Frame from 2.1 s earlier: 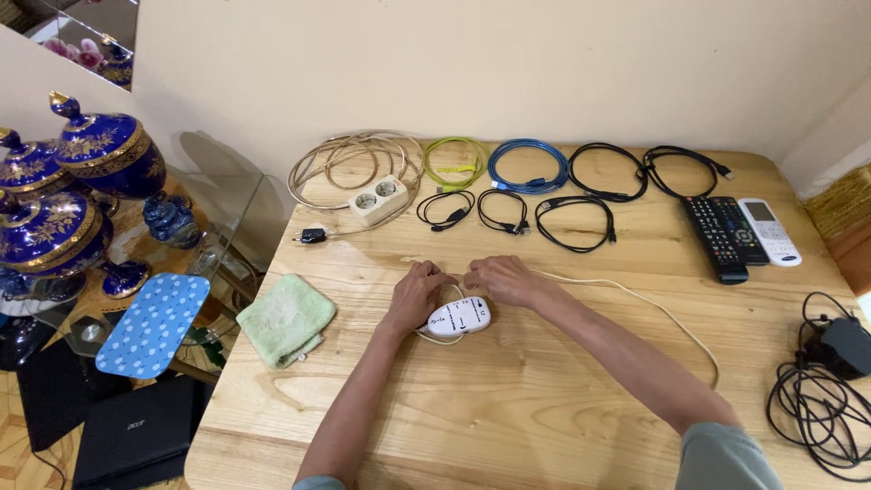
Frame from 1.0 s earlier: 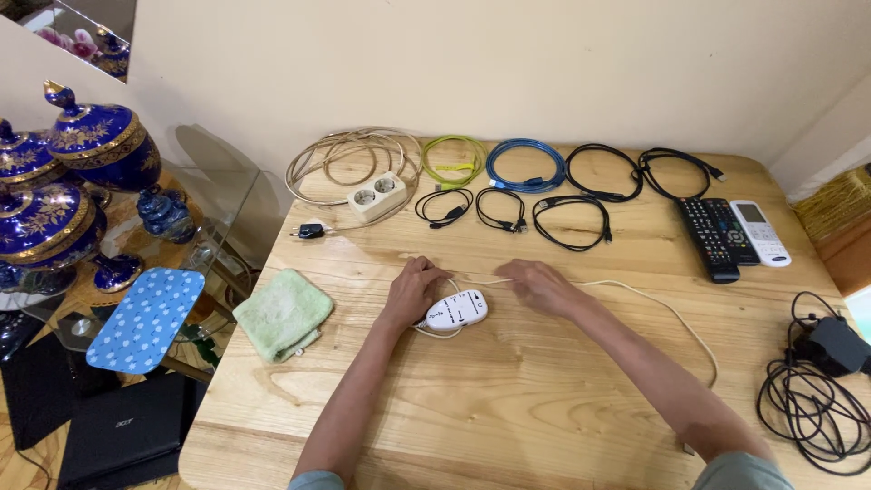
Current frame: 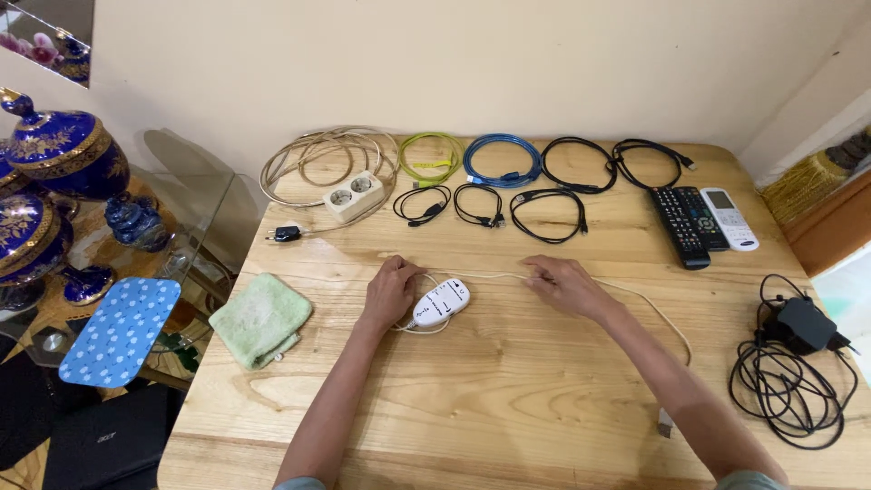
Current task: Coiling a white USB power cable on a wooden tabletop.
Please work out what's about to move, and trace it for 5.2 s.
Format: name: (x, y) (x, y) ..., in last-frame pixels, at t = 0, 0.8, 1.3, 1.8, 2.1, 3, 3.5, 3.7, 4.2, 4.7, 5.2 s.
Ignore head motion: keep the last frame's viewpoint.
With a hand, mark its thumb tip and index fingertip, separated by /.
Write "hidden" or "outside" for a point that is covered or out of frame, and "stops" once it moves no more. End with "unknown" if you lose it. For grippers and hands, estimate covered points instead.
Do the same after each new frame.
left hand: (412, 279)/(423, 272) (488, 280)/(492, 274) (485, 272)/(489, 271) (485, 269)/(487, 271) (486, 268)/(487, 270) (456, 336)/(464, 274) (455, 309)/(422, 285) (421, 280)/(405, 271) (419, 293)/(411, 284) (420, 299)/(411, 288) (437, 286)/(429, 256)
right hand: (527, 284)/(524, 263) (521, 279)/(510, 270) (526, 280)/(508, 275) (538, 282)/(525, 263) (535, 281)/(517, 275) (557, 285)/(552, 268) (556, 285)/(551, 274) (555, 292)/(551, 273) (588, 290)/(591, 289) (539, 302)/(543, 302) (562, 326)/(578, 321)

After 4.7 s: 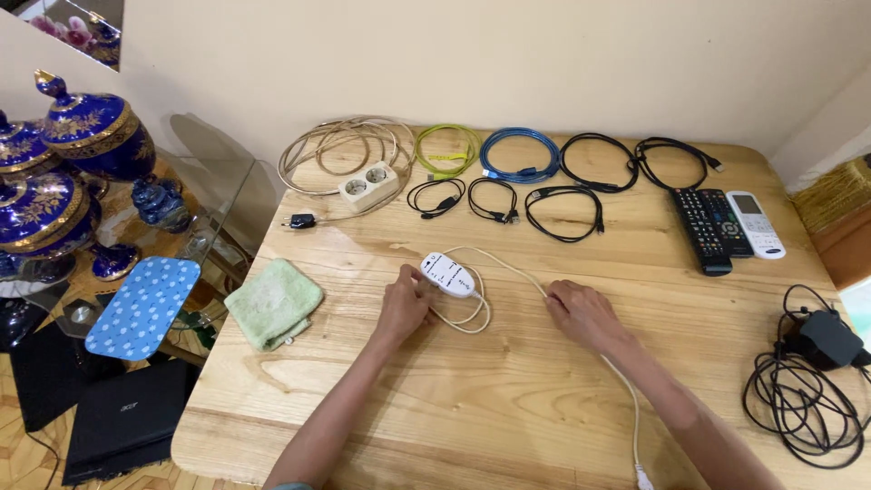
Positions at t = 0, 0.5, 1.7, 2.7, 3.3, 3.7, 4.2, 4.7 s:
white USB adapter with cable: (450, 278) (453, 282) (457, 317) stops
left hand: (429, 290)/(420, 279) (445, 278)/(439, 247) (458, 278)/(452, 273) (459, 275)/(452, 273) (479, 284)/(482, 269) (497, 273)/(496, 265) (496, 267)/(495, 265) (481, 265)/(477, 264)
right hand: (549, 299)/(553, 298) (571, 324)/(588, 319) (494, 274)/(491, 261) (524, 260)/(525, 254) (576, 319)/(585, 322) (547, 296)/(551, 290) (546, 285)/(546, 286) (548, 293)/(561, 283)

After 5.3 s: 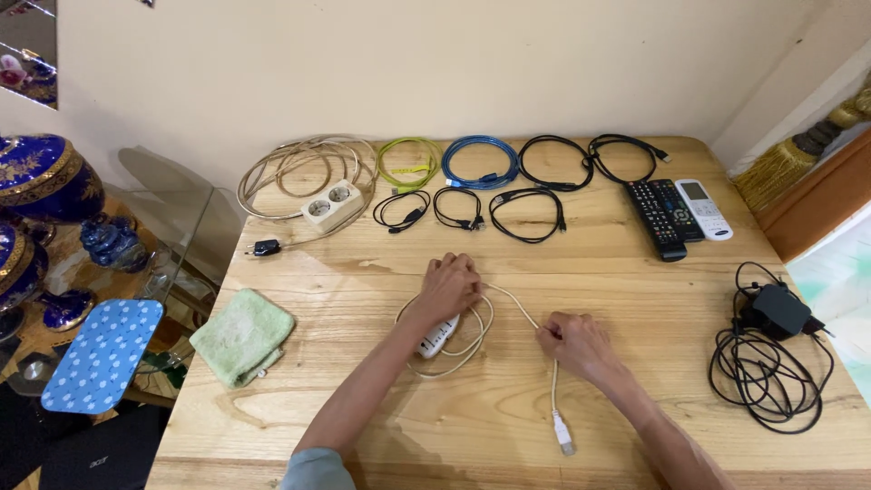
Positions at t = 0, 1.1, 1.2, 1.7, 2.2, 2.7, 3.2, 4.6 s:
white USB adapter with cable: (441, 335) (429, 342) (432, 342) (465, 357) stops
left hand: (478, 302)/(475, 294) (411, 294)/(403, 283) (410, 294)/(403, 285) (410, 319)/(399, 321) (442, 299)/(436, 295) (441, 297)/(438, 294) (439, 294)/(436, 291) (433, 297)/(439, 291)
right hand: (542, 331)/(550, 336) (503, 315)/(503, 305) (504, 315)/(503, 305) (504, 313)/(502, 306) (462, 299)/(460, 289) (470, 306)/(463, 298) (472, 301)/(462, 288) (470, 305)/(461, 290)

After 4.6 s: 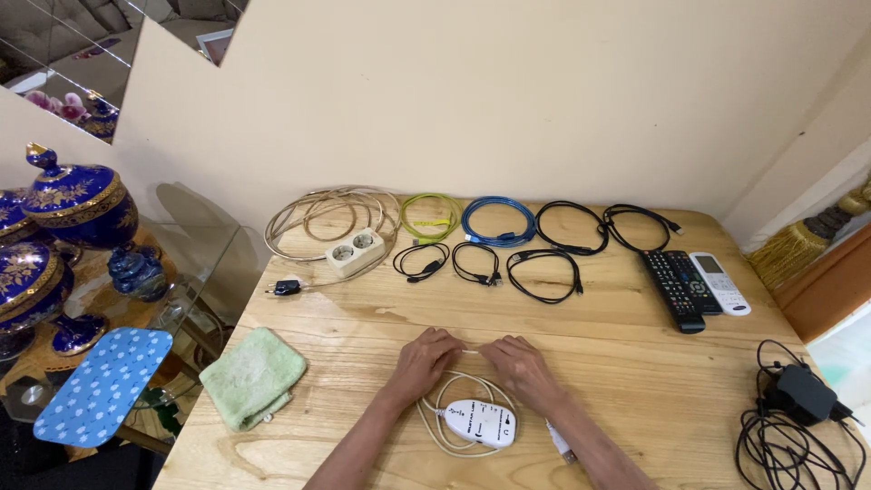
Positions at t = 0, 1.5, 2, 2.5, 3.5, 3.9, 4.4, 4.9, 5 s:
white USB adapter with cable: (479, 419) (482, 422) (482, 420) (484, 421) (485, 419) (485, 421) (492, 422) (498, 423) (505, 424)
left hand: (455, 352)/(461, 346) (461, 351)/(466, 346) (471, 353)/(473, 343) (469, 359)/(477, 347) (462, 349)/(464, 337) (413, 385)/(410, 371) (432, 403)/(430, 387) (468, 439)/(468, 399) (480, 435)/(484, 394)
right hand: (491, 364)/(483, 348) (516, 380)/(512, 365) (525, 370)/(522, 350) (528, 375)/(520, 353) (546, 397)/(539, 372) (554, 413)/(541, 386) (553, 431)/(543, 400) (679, 413)/(682, 387) (703, 415)/(708, 391)

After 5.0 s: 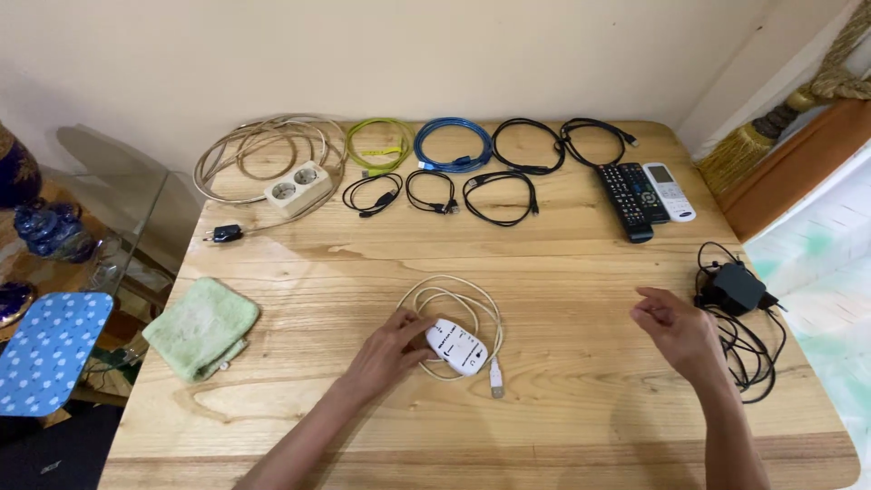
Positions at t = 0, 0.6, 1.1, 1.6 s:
white USB adapter with cable: (456, 342) (482, 332) (504, 333) (517, 333)
left hand: (433, 355)/(434, 317) (442, 341)/(439, 298) (463, 335)/(462, 296) (504, 398)/(518, 336)
right hand: (637, 313)/(643, 291) (557, 383)/(548, 321) (598, 346)/(614, 293) (705, 296)/(754, 270)

